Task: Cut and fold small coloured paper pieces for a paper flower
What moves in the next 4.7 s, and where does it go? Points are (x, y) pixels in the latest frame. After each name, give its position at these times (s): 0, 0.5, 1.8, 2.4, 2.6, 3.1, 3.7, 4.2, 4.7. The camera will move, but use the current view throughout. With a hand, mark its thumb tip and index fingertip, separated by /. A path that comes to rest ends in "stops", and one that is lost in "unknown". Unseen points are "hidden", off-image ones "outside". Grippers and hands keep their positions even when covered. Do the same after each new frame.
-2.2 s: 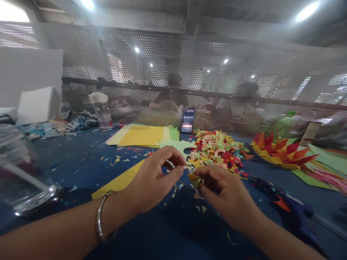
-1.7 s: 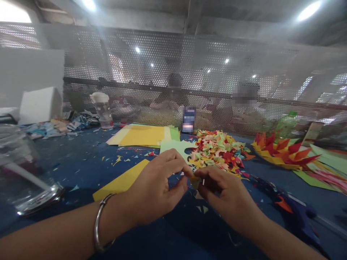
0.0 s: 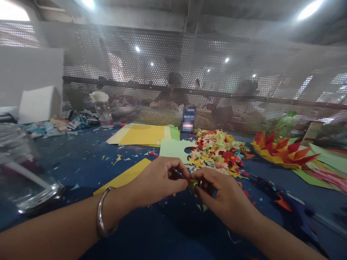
small folded green and yellow paper piece: (193, 183) (192, 186) (194, 168) (195, 167) (196, 167) (196, 168) (196, 170) (197, 172) (193, 173)
left hand: (188, 185)/(189, 181) (187, 184)/(189, 182) (189, 170)/(189, 170) (192, 176)/(192, 171) (193, 176)/(191, 171) (193, 177)/(192, 172) (191, 181)/(194, 177) (190, 179)/(192, 177) (186, 178)/(188, 175)
right hand: (198, 187)/(192, 186) (198, 190)/(192, 189) (198, 174)/(197, 164) (198, 174)/(199, 163) (197, 174)/(198, 164) (197, 175)/(197, 165) (197, 176)/(195, 168) (197, 178)/(194, 169) (194, 181)/(191, 170)

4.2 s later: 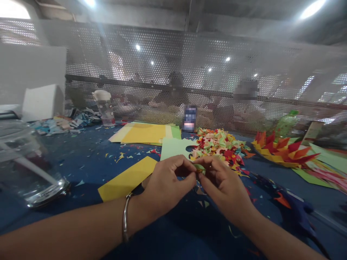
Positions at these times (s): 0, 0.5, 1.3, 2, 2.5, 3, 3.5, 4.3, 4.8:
small folded green and yellow paper piece: (200, 169) (195, 170) (194, 171) (195, 171) (196, 169) (195, 173) stops
right hand: (200, 174)/(197, 166) (197, 178)/(194, 167) (201, 178)/(194, 168) (200, 179)/(195, 171) (202, 174)/(196, 169) (201, 175)/(194, 175) (199, 176)/(192, 172) (199, 177)/(195, 178) (200, 177)/(196, 179)

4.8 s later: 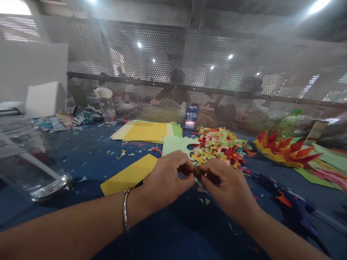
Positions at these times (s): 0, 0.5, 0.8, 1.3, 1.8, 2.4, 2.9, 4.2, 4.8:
right hand: (201, 174)/(198, 177) (201, 174)/(198, 178) (201, 175)/(200, 180) (201, 177)/(200, 183) stops

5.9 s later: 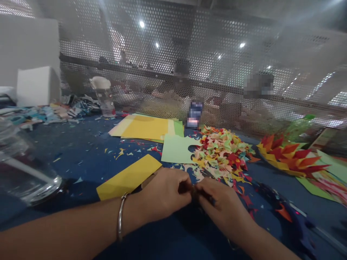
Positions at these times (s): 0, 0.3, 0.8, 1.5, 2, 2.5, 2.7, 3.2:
right hand: (201, 193)/(199, 200) (200, 189)/(198, 199) (199, 188)/(195, 191) (201, 188)/(199, 197) (202, 194)/(202, 204) (202, 194)/(200, 204) (201, 193)/(201, 202) (203, 189)/(200, 196)

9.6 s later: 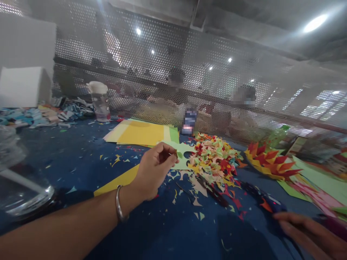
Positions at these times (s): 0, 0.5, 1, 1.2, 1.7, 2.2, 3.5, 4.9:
small folded green and yellow paper piece: (179, 155) (182, 154) (178, 164) (181, 178) (174, 194) (174, 197) (174, 197) hidden
blue hot glue gun: (284, 214) (277, 209) stops
thin yellow paper strip: hidden hidden (187, 192) (187, 192) (187, 192) (189, 193) (194, 193) (191, 191)
left hand: (176, 156)/(176, 155) (179, 155)/(178, 154) (175, 163)/(174, 163) (176, 175)/(178, 175) (168, 188)/(172, 191) (180, 182)/(175, 183) (183, 183)/(186, 176) (195, 185)/(186, 173)

